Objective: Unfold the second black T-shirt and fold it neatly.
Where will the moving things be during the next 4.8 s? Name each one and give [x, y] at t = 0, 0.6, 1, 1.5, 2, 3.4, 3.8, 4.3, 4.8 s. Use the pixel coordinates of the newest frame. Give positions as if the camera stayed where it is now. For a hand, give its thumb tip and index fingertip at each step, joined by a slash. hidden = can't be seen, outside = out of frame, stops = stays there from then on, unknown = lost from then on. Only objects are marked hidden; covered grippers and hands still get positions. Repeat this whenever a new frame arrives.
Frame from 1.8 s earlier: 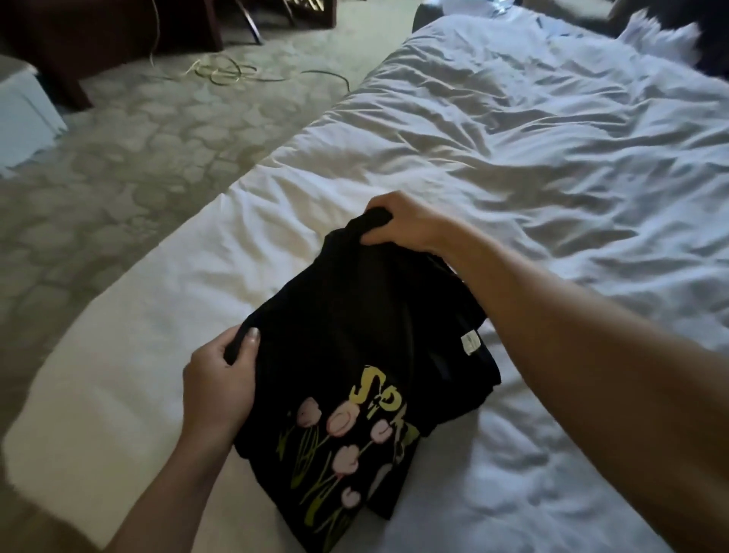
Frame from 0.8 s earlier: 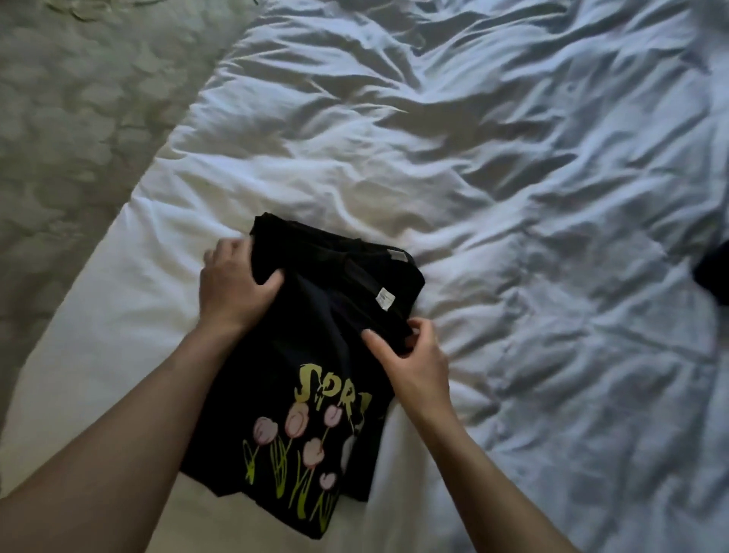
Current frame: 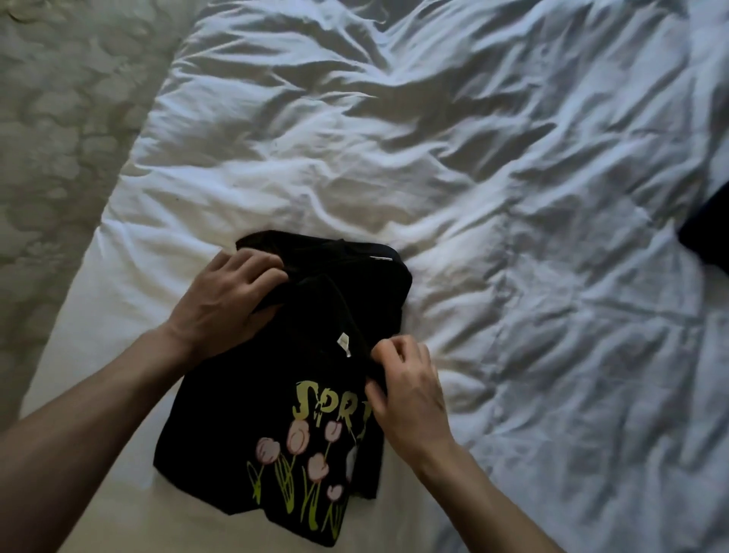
black T-shirt with tulip print: [279, 399] [279, 403] [295, 401] [287, 388] [287, 384] [300, 373] [309, 374] [308, 370] [311, 353]
left hand: [278, 301]/[278, 281] [262, 319]/[258, 309] [257, 315]/[206, 264] [282, 363]/[264, 340] [305, 460]/[301, 419] [308, 399]/[293, 373] [279, 282]/[244, 262] [253, 257]/[254, 256] [260, 244]/[235, 224]
right hand: [371, 382]/[373, 364] [357, 381]/[356, 359] [395, 346]/[427, 326] [358, 363]/[396, 365] [357, 357]/[386, 364] [348, 351]/[339, 337] [350, 284]/[356, 281] [353, 259]/[362, 253] [380, 277]/[401, 285]

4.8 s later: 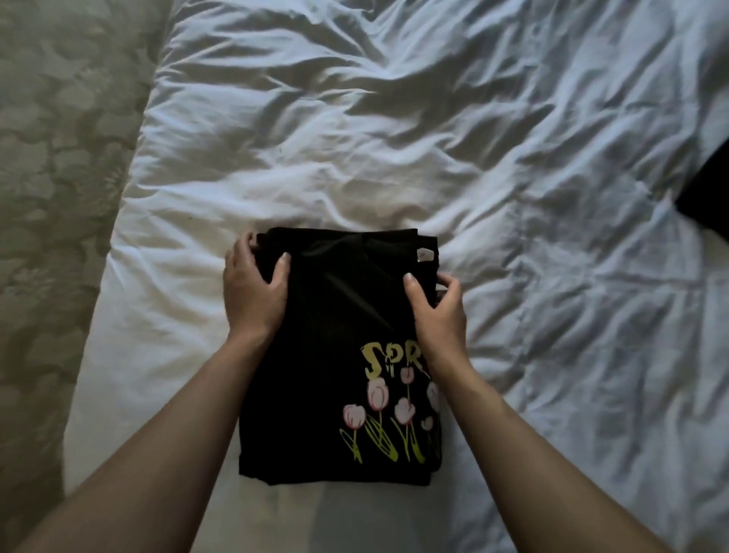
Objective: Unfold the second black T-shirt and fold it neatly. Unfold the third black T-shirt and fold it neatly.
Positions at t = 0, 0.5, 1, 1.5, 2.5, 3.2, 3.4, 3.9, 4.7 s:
black T-shirt with tulip print: [344, 356] [346, 356] [340, 360] [338, 364] [333, 357] [328, 325] stops
left hand: [285, 256]/[255, 238] [275, 388]/[263, 391] [306, 288]/[272, 251] [302, 235]/[303, 241] [407, 390]/[395, 339] [463, 373]/[439, 342] [519, 340]/[491, 321] outside outside
right hand: [408, 277]/[426, 281] [404, 384]/[424, 388] [409, 281]/[439, 240] [405, 244]/[407, 246] [413, 291]/[439, 293] [476, 324]/[483, 318] [541, 317]/[537, 315] outside outside

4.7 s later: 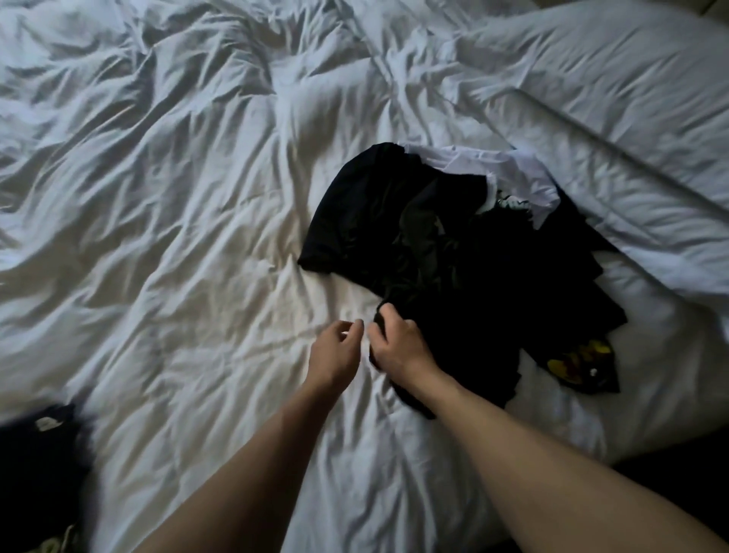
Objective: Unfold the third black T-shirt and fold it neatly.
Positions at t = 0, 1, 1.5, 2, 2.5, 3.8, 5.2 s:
black T-shirt with orange-blue graphic: [439, 251] [439, 251] [398, 290] [344, 317] [195, 321] [248, 374] [273, 432]
black garment with small white logo: [456, 348] [387, 391] [381, 413] [381, 413] [381, 413] [421, 343] [483, 345]
left hand: [363, 319]/[365, 332] [318, 397]/[319, 407] [411, 361]/[369, 346] [284, 331]/[292, 350] [118, 266]/[119, 281] [302, 380]/[303, 382] [225, 506]/[229, 490]
right hand: [371, 322]/[379, 327] [393, 357]/[397, 348] [404, 192]/[402, 207] [354, 269]/[335, 282] [162, 317]/[183, 319] [417, 372]/[408, 361] [231, 463]/[205, 483]

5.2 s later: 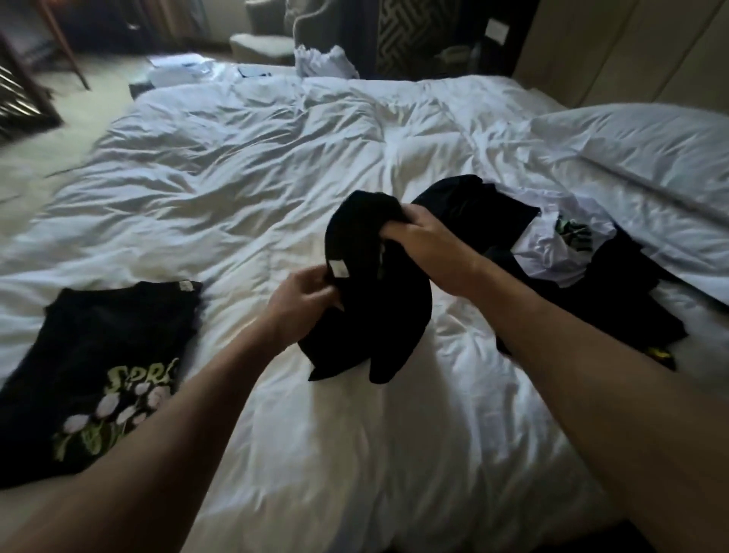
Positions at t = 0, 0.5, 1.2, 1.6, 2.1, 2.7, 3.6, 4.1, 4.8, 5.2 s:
black T-shirt with orange-blue graphic: [370, 291] [333, 306] [234, 477] outside outside outside outside outside [313, 421] [320, 354]
left hand: [344, 293]/[350, 283] [311, 254]/[307, 260] [142, 378]/[108, 366] unknown
right hand: [374, 233]/[362, 230] [335, 245]/[323, 230] [291, 219]/[263, 227] unknown

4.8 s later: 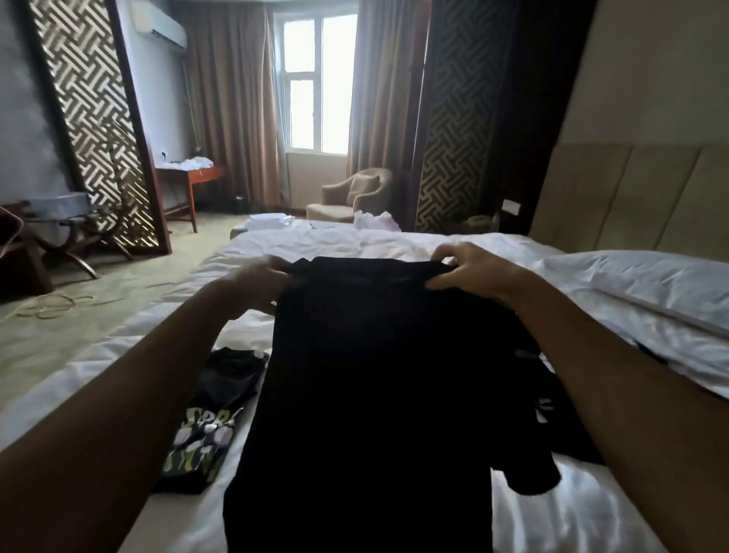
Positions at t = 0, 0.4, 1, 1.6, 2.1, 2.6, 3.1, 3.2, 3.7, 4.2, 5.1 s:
black T-shirt with orange-blue graphic: [370, 422] [361, 429] [360, 464] [361, 465] [358, 470] [359, 469] [357, 472] [356, 469] stops
left hand: [304, 281]/[310, 287] [317, 335]/[318, 341] [303, 391]/[296, 381] [283, 387]/[280, 388] [318, 404]/[317, 385] [340, 420]/[340, 397] [334, 381]/[343, 369] [326, 376]/[331, 368] [312, 362]/[304, 361] [305, 349]/[301, 352] [324, 381]/[325, 383]
right hand: [426, 287]/[429, 274] [392, 341]/[393, 336] [413, 372]/[432, 381] [427, 381]/[428, 376] [390, 395]/[399, 384] [363, 395]/[369, 401] [371, 381]/[371, 367] [377, 378]/[379, 370] [406, 370]/[411, 365] [396, 370]/[407, 368] [351, 383]/[350, 389]

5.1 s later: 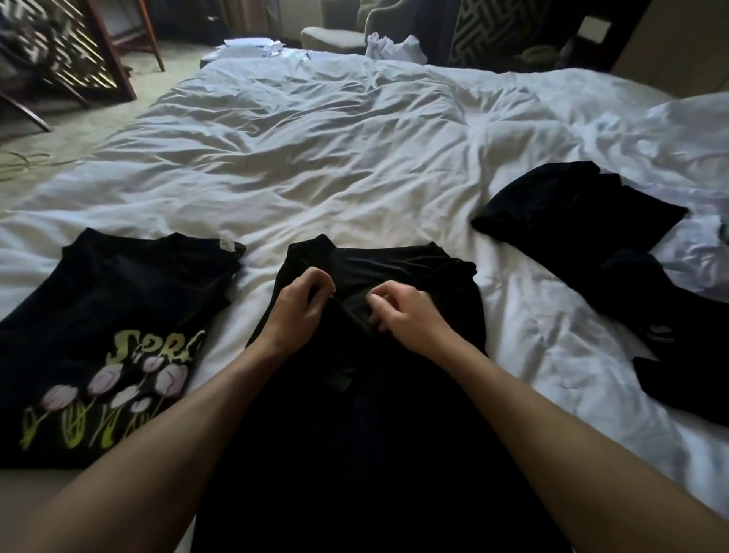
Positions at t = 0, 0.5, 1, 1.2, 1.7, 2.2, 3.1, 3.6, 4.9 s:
black T-shirt with orange-blue graphic: [370, 416] [364, 415] [366, 417] [377, 419] [377, 419] [379, 429] [380, 546] outside outside
left hand: [328, 290]/[329, 293] [325, 275]/[330, 280] [341, 331]/[329, 287] [346, 328]/[338, 282] [328, 326]/[307, 284] [315, 344]/[300, 304] outside outside outside
right hand: [370, 296]/[368, 303] [324, 313]/[326, 321] [357, 277]/[355, 274] [404, 286]/[399, 272] [439, 356]/[425, 307] [425, 353]/[440, 311] outside outside outside

